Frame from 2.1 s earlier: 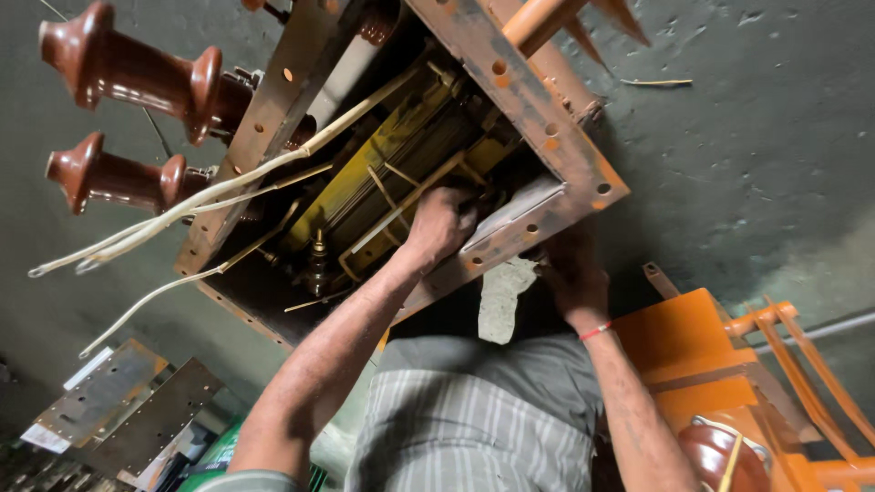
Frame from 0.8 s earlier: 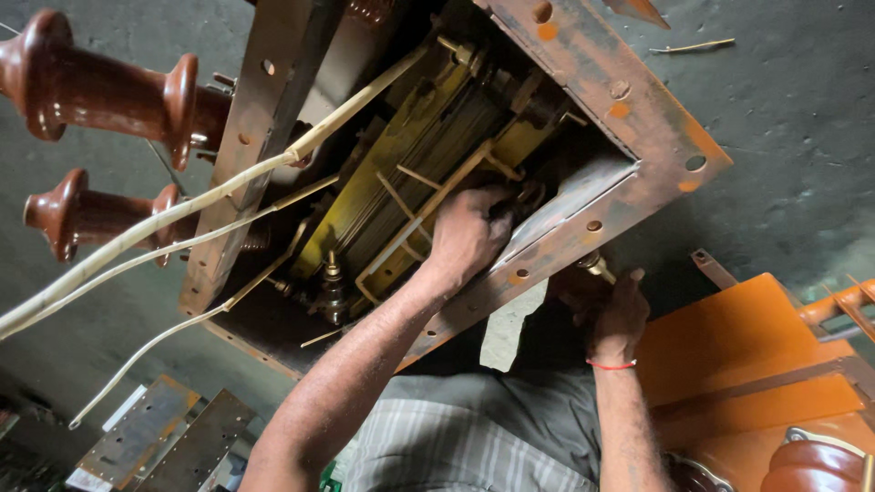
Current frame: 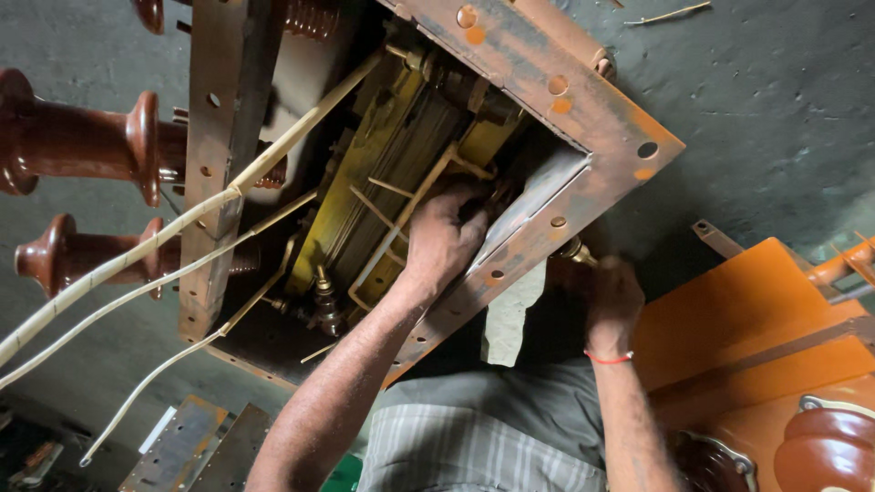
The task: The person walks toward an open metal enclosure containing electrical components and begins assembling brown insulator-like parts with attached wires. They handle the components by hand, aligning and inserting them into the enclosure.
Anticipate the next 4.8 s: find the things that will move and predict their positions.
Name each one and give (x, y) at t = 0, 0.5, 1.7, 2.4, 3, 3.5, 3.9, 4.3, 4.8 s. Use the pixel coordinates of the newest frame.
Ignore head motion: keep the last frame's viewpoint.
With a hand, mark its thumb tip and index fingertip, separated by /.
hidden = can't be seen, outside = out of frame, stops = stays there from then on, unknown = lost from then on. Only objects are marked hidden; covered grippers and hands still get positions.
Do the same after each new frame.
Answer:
small brown insulator bushing with brass stud: (569, 247) (551, 243) (539, 240) (537, 241) (539, 240) (547, 243) (536, 243) (539, 240) (527, 239)
left hand: (484, 213)/(484, 188) (464, 224)/(469, 197) (463, 219)/(463, 204) (465, 219)/(462, 208) (454, 229)/(449, 220) (473, 206)/(468, 200) (478, 213)/(482, 195) (477, 219)/(488, 196) (458, 221)/(473, 228)
right hand: (612, 263)/(592, 264) (597, 264)/(578, 276) (596, 263)/(577, 260) (593, 265)/(578, 259) (578, 267)/(579, 256) (581, 268)/(580, 257) (587, 267)/(570, 269) (593, 264)/(591, 253) (583, 261)/(572, 259)

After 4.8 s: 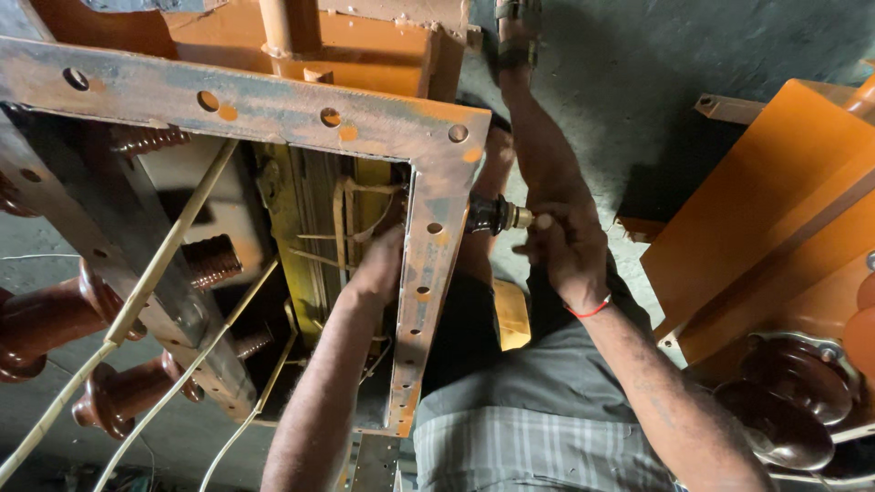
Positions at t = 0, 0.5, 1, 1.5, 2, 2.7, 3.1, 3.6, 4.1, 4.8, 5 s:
small brown insulator bushing with brass stud: (485, 215) (489, 216) (486, 219) (481, 220) (491, 220) (493, 190) (526, 193) (487, 217) (492, 228) (492, 213) (507, 212)
left hand: (414, 226)/(436, 223) (423, 234)/(434, 221) (411, 226)/(429, 210) (430, 245)/(434, 227) (449, 257)/(456, 227) (478, 214)/(474, 176) (486, 204)/(494, 180) (471, 225)/(476, 205) (418, 235)/(420, 221) (418, 216)/(424, 202) (423, 212)/(432, 198)
right hand: (545, 216)/(536, 216) (539, 222)/(537, 212) (543, 219)/(533, 217) (537, 227)/(531, 221) (541, 225)/(535, 223) (614, 201)/(606, 182) (644, 209)/(636, 188) (624, 213)/(606, 195) (557, 208)/(541, 235) (552, 201)/(536, 219) (556, 195)/(539, 211)

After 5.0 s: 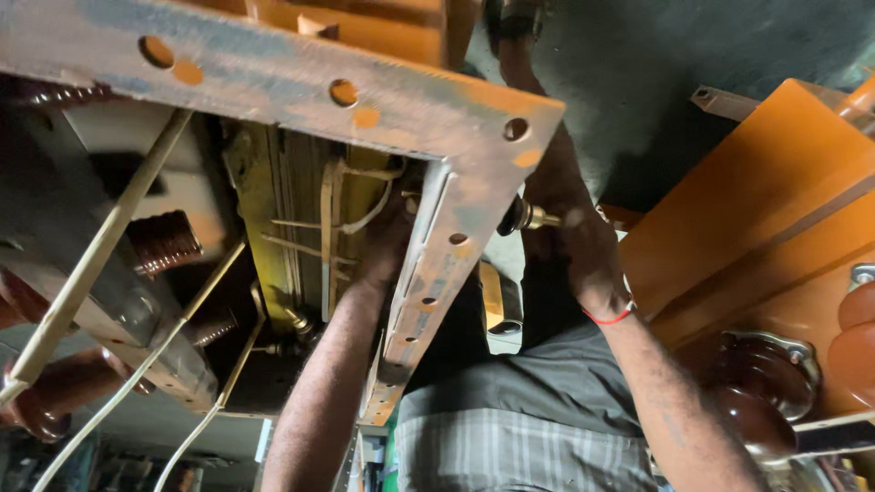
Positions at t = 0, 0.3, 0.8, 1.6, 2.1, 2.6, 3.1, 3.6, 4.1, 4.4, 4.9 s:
small brown insulator bushing with brass stud: (513, 215) (544, 216) (497, 173) (545, 154) (544, 150) (531, 150) (506, 150) (483, 156) (461, 156) (453, 168) (465, 182)
small brown insulator bushing with brass stud: (244, 72) (244, 72) (244, 72) (244, 72) (244, 72) (244, 72) (244, 72) (244, 72) (244, 72) (244, 72) (249, 99)
left hand: (421, 207)/(428, 189) (434, 209)/(437, 188) (492, 210)/(476, 166) (508, 184)/(508, 153) (507, 188)/(507, 153) (491, 181)/(498, 146) (468, 182)/(473, 145) (497, 269)/(440, 182) (474, 271)/(426, 176) (468, 280)/(426, 181) (459, 269)/(410, 175)
right hand: (571, 203)/(548, 216) (573, 198)/(543, 196) (517, 222)/(525, 193) (576, 177)/(587, 147) (560, 195)/(570, 164) (549, 198)/(559, 163) (552, 159)/(558, 118) (530, 181)/(531, 138) (494, 190)/(501, 156) (503, 205)/(487, 171) (462, 226)/(460, 204)

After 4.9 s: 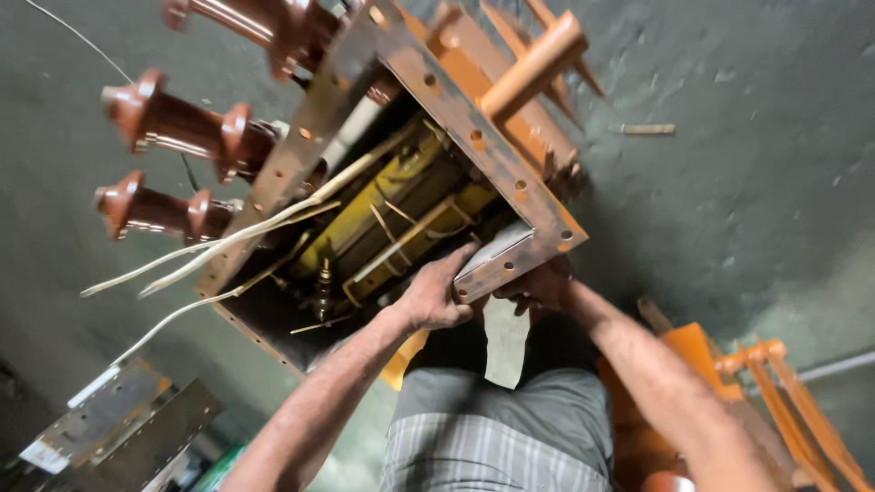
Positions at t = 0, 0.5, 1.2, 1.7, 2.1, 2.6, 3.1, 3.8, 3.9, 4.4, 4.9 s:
small brown insulator bushing with brass stud: (460, 167) (451, 177) (381, 329) (403, 463) outside outside outside outside outside outside outside
left hand: (471, 309)/(478, 242) (485, 179)/(483, 139) (382, 388)/(367, 319) outside/(365, 416) outside outside outside outside outside outside outside
right hand: (483, 288)/(486, 275) (606, 320)/(617, 309) (479, 401)/(506, 369) outside/(391, 483) outside outside outside outside outside outside outside

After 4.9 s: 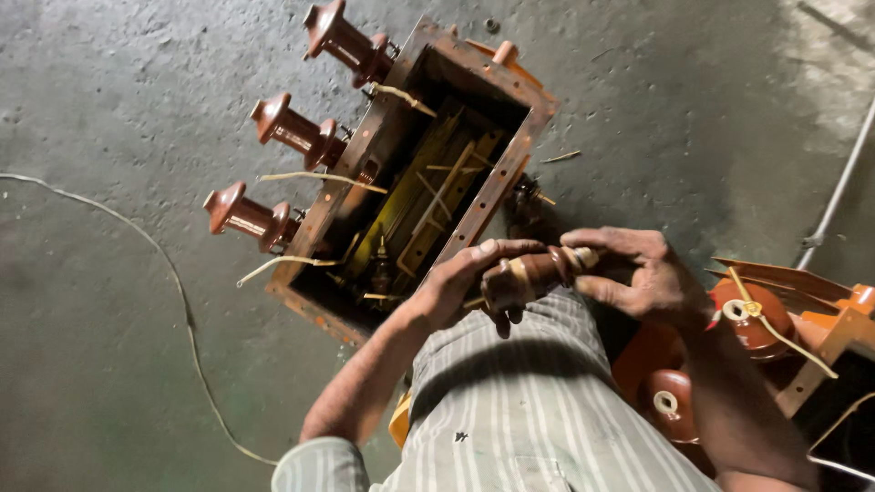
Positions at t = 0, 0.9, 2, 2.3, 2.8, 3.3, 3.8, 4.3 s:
small brown insulator bushing with brass stud: (528, 276) (512, 274) (492, 259) (499, 259) (508, 266) (489, 257) (493, 230) (484, 218)
left hand: (483, 245)/(537, 241) (491, 288)/(530, 243) (431, 232)/(483, 223) (465, 250)/(481, 223) (487, 249)/(469, 243) (459, 255)/(479, 227) (470, 206)/(471, 210) (457, 212)/(469, 197)
right hand: (581, 290)/(573, 242) (534, 321)/(510, 312) (502, 292)/(489, 273) (512, 279)/(502, 276) (512, 293)/(509, 255) (514, 268)/(512, 241) (510, 226)/(506, 204) (500, 216)/(492, 199)

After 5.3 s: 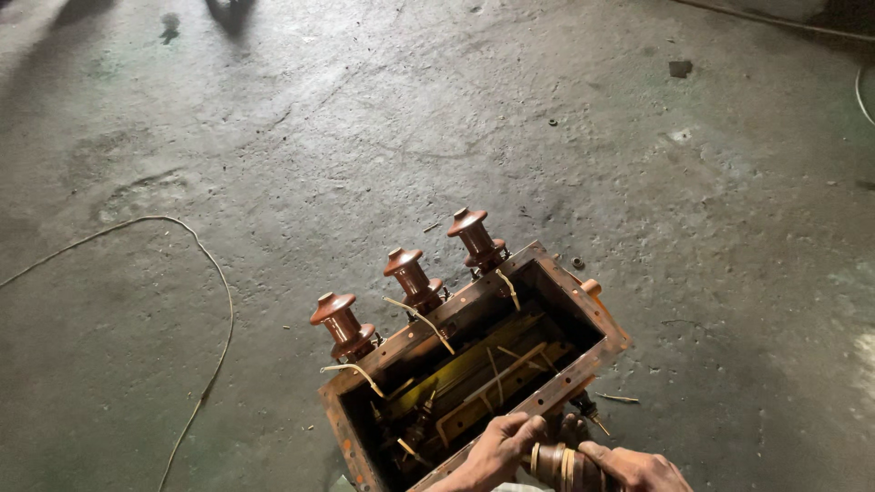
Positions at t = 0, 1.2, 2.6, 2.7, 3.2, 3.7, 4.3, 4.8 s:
small brown insulator bushing with brass stud: (566, 467) (553, 451) (555, 459) (573, 451) (574, 455) (557, 458) (551, 469) (564, 464)
left hand: (541, 419)/(542, 438) (540, 413)/(534, 374) (546, 416)/(537, 370) (544, 418)/(539, 379) (546, 426)/(538, 381) (531, 406)/(540, 419) (528, 413)/(536, 432) (531, 421)/(538, 429)
right hand: (598, 476)/(581, 431) (553, 462)/(553, 429) (566, 474)/(567, 439) (570, 481)/(580, 439) (575, 480)/(584, 438) (583, 467)/(575, 438) (581, 465)/(570, 442) (577, 474)/(575, 441)

